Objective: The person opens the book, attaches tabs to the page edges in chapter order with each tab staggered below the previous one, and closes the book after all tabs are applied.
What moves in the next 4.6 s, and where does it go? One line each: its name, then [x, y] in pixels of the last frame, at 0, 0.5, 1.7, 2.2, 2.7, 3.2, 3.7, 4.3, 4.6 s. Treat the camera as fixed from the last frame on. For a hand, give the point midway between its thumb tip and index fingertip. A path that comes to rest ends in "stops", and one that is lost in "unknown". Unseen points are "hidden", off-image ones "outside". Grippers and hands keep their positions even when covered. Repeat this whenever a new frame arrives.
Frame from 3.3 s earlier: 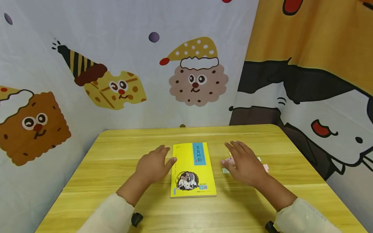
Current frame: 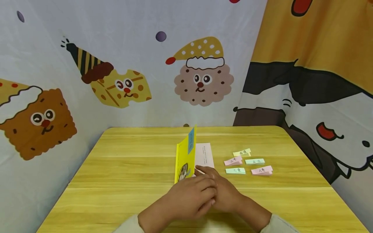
yellow paperback book: [194, 165] [193, 165] [179, 168] stops
left hand: [216, 199] [206, 187] [186, 192] [189, 193] [190, 193] [191, 194] [191, 194] [190, 192] [189, 188]
right hand: [195, 184] [201, 183] [206, 189] [209, 190] unknown

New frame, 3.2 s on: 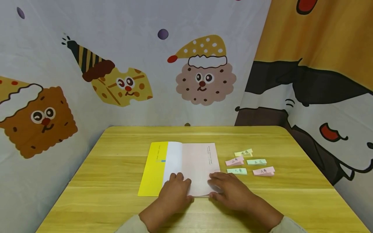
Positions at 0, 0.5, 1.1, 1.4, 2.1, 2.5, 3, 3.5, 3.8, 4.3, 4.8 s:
left hand: [192, 194] [192, 194] [191, 192] [190, 188] [184, 170] [178, 164] [175, 170] [184, 184] [182, 185] [181, 188] [186, 187]
right hand: [210, 189] [212, 186] [209, 180] [215, 171] [209, 187] [209, 190] stops

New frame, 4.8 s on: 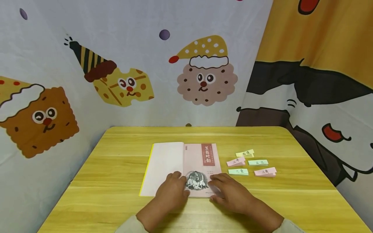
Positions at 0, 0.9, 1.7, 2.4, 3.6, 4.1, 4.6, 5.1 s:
left hand: [187, 188] [192, 194] [191, 190] [186, 176] [181, 177] [185, 187] [189, 188] [192, 191]
right hand: [211, 192] [216, 189] [214, 173] [210, 195] stops

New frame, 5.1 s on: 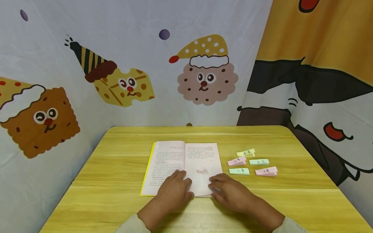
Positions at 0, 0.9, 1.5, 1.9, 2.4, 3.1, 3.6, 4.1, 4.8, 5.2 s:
left hand: [192, 191] [191, 191] [190, 176] [182, 167] [181, 167] [188, 187] [186, 186] [191, 190] stops
right hand: [212, 192] [212, 182] [214, 183] [214, 190] [214, 191] [214, 191] [214, 191] [214, 191] [214, 188] [213, 183]

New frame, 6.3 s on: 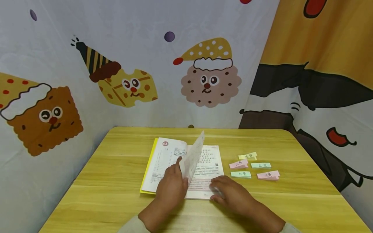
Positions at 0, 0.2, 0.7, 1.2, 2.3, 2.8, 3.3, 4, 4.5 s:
left hand: [184, 169] [180, 166] [176, 162] [171, 159] [190, 188] [190, 190] [193, 194] [192, 191] [187, 171]
right hand: [212, 193] [212, 194] [212, 195] [212, 195] [212, 195] [213, 196] [215, 192] [214, 177] [212, 185]

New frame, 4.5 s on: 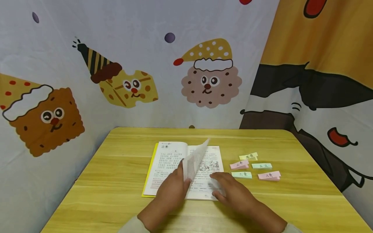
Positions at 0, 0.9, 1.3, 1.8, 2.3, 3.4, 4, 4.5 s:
left hand: [187, 171] [181, 173] [189, 184] [186, 185] [191, 189] [191, 190] [189, 181] [181, 171]
right hand: [213, 185] [213, 194] [213, 194] [214, 196] [214, 196] [212, 185] [214, 180] [212, 191]

